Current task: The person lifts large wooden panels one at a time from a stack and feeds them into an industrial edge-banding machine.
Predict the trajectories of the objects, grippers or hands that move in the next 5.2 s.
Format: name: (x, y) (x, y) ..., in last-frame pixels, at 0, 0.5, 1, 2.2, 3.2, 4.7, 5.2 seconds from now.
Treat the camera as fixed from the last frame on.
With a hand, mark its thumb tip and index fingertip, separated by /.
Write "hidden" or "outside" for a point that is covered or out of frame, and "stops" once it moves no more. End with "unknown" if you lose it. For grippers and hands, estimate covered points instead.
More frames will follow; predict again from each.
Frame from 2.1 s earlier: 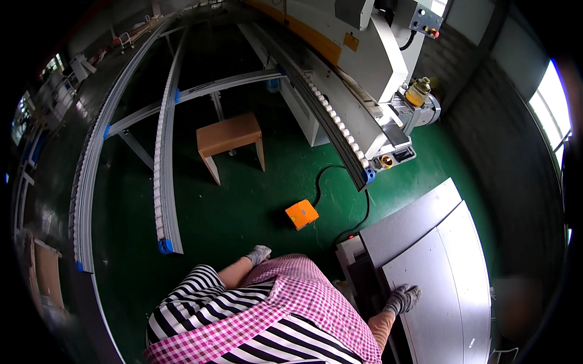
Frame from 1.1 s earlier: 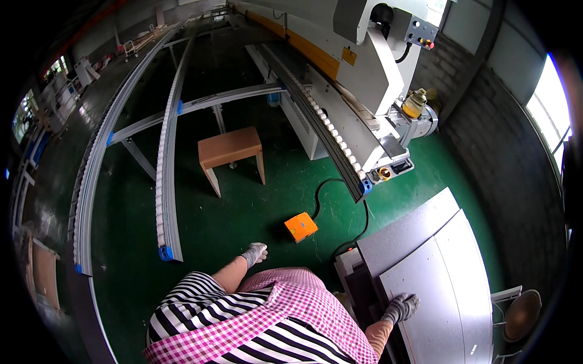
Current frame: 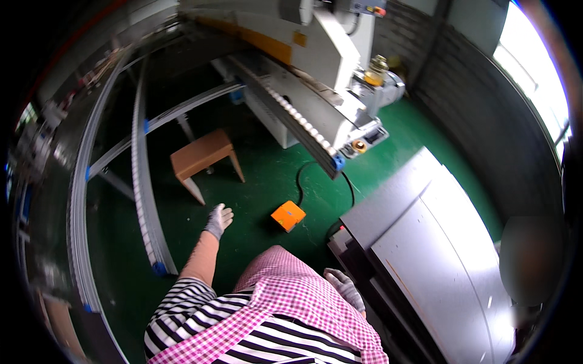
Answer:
short gray wooden panel: (196, 50) (196, 50) (196, 50) (196, 50) (232, 94) (441, 344) outside
left hand: (220, 204)/(223, 204) (206, 187)/(209, 188) (209, 154)/(208, 158) (198, 145)/(195, 149) (215, 182)/(220, 181) (270, 251)/(275, 247) (389, 347)/(387, 349)
right hand: (331, 275)/(328, 271) (320, 278)/(315, 275) (323, 278)/(317, 275) (331, 269)/(320, 263) (260, 192)/(254, 194) outside outside

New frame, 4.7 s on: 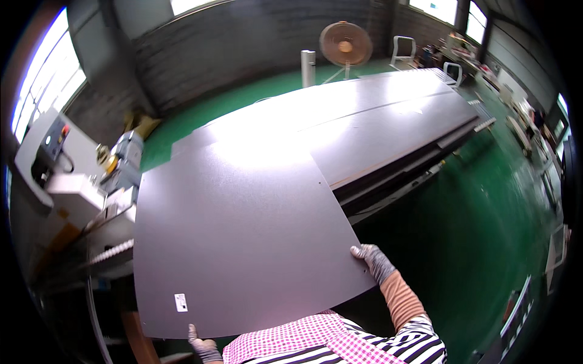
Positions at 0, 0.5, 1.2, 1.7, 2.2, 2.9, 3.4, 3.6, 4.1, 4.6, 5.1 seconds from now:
short gray wooden panel: (241, 232) (376, 150) (428, 99) (442, 90) (435, 90) (429, 88) (429, 88) (429, 88) (429, 88) hidden hidden
left hand: (188, 325)/(191, 318) (327, 239)/(333, 238) (362, 163)/(345, 148) (406, 137)/(390, 124) (420, 131)/(407, 121) (386, 194)/(375, 188) (385, 304)/(381, 310) (369, 310)/(369, 313) (327, 321)/(323, 321) (262, 342)/(260, 340) outside
right hand: (350, 249)/(347, 251) (412, 187)/(421, 179) (444, 145)/(447, 141) (456, 130)/(459, 128) (453, 130)/(456, 128) (414, 136)/(421, 129) (401, 141)/(404, 130) (396, 139)/(398, 127) (327, 180)/(321, 172) (240, 219)/(235, 216) (212, 295)/(211, 294)

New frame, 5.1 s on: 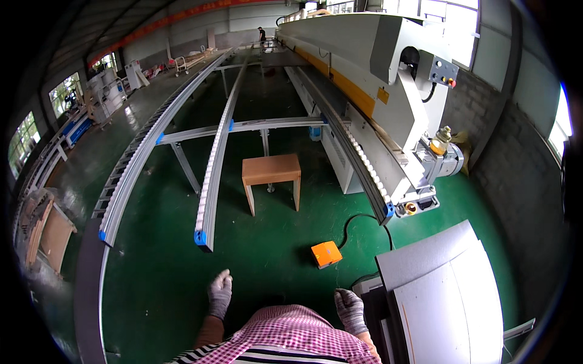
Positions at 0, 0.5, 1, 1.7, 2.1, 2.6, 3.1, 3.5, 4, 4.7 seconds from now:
left hand: (229, 278)/(228, 271) (214, 207)/(202, 193) (213, 204)/(202, 193) (218, 196)/(210, 191) (213, 196)/(208, 192) (213, 196)/(206, 190) (213, 197)/(205, 192) (215, 197)/(206, 190) (213, 197)/(204, 189) (210, 196)/(204, 189)
right hand: (338, 295)/(338, 292) (316, 272)/(318, 273) (319, 291)/(321, 289) (319, 290)/(321, 293) (314, 291)/(314, 294) (314, 299)/(314, 302) (312, 299)/(311, 302) (310, 300)/(308, 303) (301, 304)/(299, 303) (292, 302)/(293, 302)

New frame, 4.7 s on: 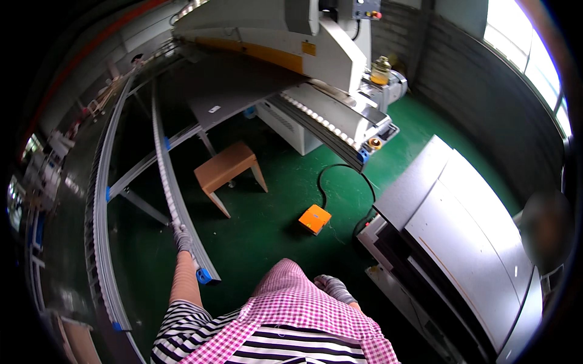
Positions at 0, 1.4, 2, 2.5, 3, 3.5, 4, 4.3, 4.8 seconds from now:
long gray wooden panel: (232, 84) (232, 84) (266, 114) (312, 131) (362, 157) (349, 171) (409, 211) (424, 230) (455, 248)
left hand: (181, 225)/(172, 220) (198, 183)/(192, 180) (216, 153)/(226, 158) (233, 164)/(242, 168) (224, 155)/(237, 157) (246, 162)/(255, 166) (266, 186)/(275, 193) (273, 203)/(283, 206) (351, 249)/(350, 253)
right hand: (316, 283)/(315, 282) (276, 243)/(276, 241) (263, 240)/(264, 236) (297, 246)/(289, 240) (342, 296)/(330, 286) (379, 328)/(376, 316) (408, 346)/(409, 333) (426, 361)/(425, 351) (449, 349)/(441, 350)

